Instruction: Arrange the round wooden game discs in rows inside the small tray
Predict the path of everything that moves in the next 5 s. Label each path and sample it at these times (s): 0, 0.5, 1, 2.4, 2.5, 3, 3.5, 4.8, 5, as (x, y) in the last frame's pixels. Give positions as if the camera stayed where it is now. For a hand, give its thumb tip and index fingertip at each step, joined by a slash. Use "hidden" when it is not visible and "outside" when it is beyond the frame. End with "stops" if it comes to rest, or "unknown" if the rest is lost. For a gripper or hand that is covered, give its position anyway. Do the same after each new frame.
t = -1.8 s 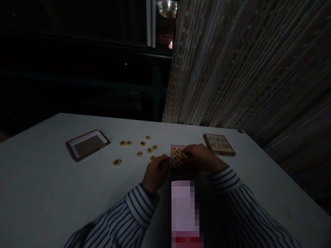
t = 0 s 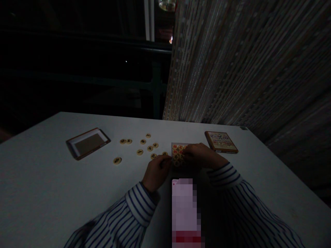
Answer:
left hand: (170, 161)/(172, 159) (170, 162)/(172, 159) (170, 162)/(172, 159) (172, 168)/(175, 160) (172, 168)/(175, 160) (172, 168)/(175, 161) (168, 163)/(170, 156) (140, 155)/(141, 147) (140, 155)/(141, 147)
right hand: (186, 156)/(187, 158) (186, 156)/(187, 158) (187, 155)/(188, 157) (196, 148)/(193, 148) (196, 148)/(194, 150) (196, 149)/(194, 151) (196, 145)/(193, 142) (154, 145)/(155, 147) (155, 147)/(157, 151)

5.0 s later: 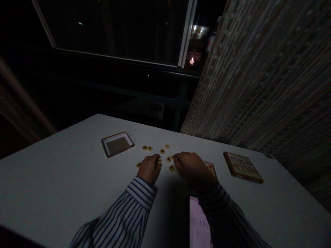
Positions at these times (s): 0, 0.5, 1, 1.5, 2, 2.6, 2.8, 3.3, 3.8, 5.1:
round wooden game disc: (159, 162) (159, 162) (162, 158) (167, 157) (169, 159) (172, 159) stops
left hand: (159, 164)/(160, 157) (159, 163)/(161, 157) (163, 160)/(162, 154) (167, 161)/(166, 153) (170, 163)/(170, 154) (171, 161)/(168, 155) (171, 160)/(168, 156) (169, 158)/(165, 155) (171, 161)/(168, 156) (170, 159)/(170, 157)
right hand: (176, 159)/(177, 163) (177, 160)/(177, 162) (177, 161)/(176, 161) (175, 159)/(171, 159) (174, 159)/(169, 156) (176, 158)/(170, 156) (176, 158)/(170, 157) (175, 159)/(170, 156) (175, 160)/(167, 157) (173, 163)/(169, 158)

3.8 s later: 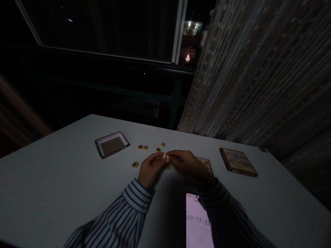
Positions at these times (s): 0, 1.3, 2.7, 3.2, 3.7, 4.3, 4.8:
round wooden game disc: (165, 157) (167, 158) (195, 160) (206, 159) (207, 162) (203, 167) (203, 169)
left hand: (167, 159)/(164, 154) (165, 157)/(165, 155) (180, 170)/(179, 168) (187, 169)/(189, 165) (189, 174)/(191, 170) (189, 181)/(192, 171) (187, 181)/(192, 172)
right hand: (171, 158)/(163, 155) (168, 161)/(164, 157) (197, 164)/(193, 156) (210, 165)/(204, 157) (210, 167)/(206, 162) (208, 171)/(205, 169) (208, 173)/(205, 172)

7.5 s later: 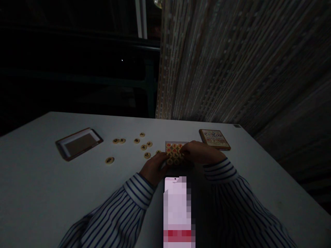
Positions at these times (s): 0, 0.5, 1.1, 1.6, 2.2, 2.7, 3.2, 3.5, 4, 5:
left hand: (167, 166)/(170, 157) (167, 166)/(170, 157) (167, 165)/(170, 157) (167, 165)/(170, 157) (168, 165)/(170, 157) (168, 165)/(170, 157) (168, 165)/(170, 157) (166, 162)/(169, 159) (154, 151)/(154, 150) (147, 142)/(147, 139)
right hand: (187, 154)/(184, 156) (186, 154)/(184, 156) (188, 151)/(186, 152) (192, 150)/(192, 151) (191, 150)/(191, 152) (191, 151)/(191, 152) (191, 150)/(191, 152) (190, 149)/(192, 151) (188, 146)/(190, 149) (186, 144)/(184, 143)

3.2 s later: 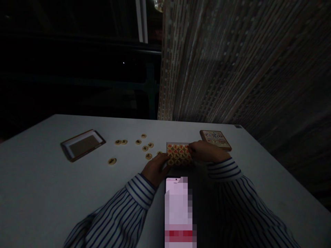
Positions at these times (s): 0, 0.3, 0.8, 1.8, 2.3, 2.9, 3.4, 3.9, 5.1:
round wooden game disc: (151, 145) (151, 145) (151, 145) (151, 145) (151, 145) (151, 144) (157, 136) (168, 134) (178, 139)
left hand: (169, 166)/(171, 158) (167, 163)/(170, 160) (155, 152)/(155, 151) (148, 144)/(148, 140) (148, 141)/(151, 138) (150, 146)/(153, 145) (157, 138)/(159, 133) (169, 138)/(171, 130) (178, 140)/(178, 134)
right hand: (192, 151)/(192, 153) (191, 150)/(193, 152) (189, 147)/(191, 150) (186, 144)/(185, 144) (185, 138)/(181, 136) (185, 140)/(181, 138) (188, 139)/(184, 136) (187, 136)/(184, 137) (185, 139)/(181, 139)

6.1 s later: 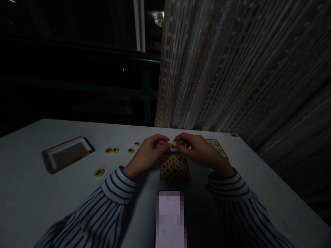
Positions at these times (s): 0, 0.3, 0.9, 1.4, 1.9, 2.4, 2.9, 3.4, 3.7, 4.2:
left hand: (170, 145)/(170, 141) (171, 146)/(171, 142) (172, 147)/(172, 143) (173, 149)/(174, 146) (175, 150)/(174, 148) stops
right hand: (178, 146)/(173, 143) (179, 147)/(173, 145) (178, 147)/(172, 145) (178, 148)/(172, 146) (178, 147)/(173, 145) (179, 148)/(174, 147) (178, 149)/(174, 148) (179, 150)/(174, 149) (179, 149)/(173, 149) (176, 154)/(171, 149)

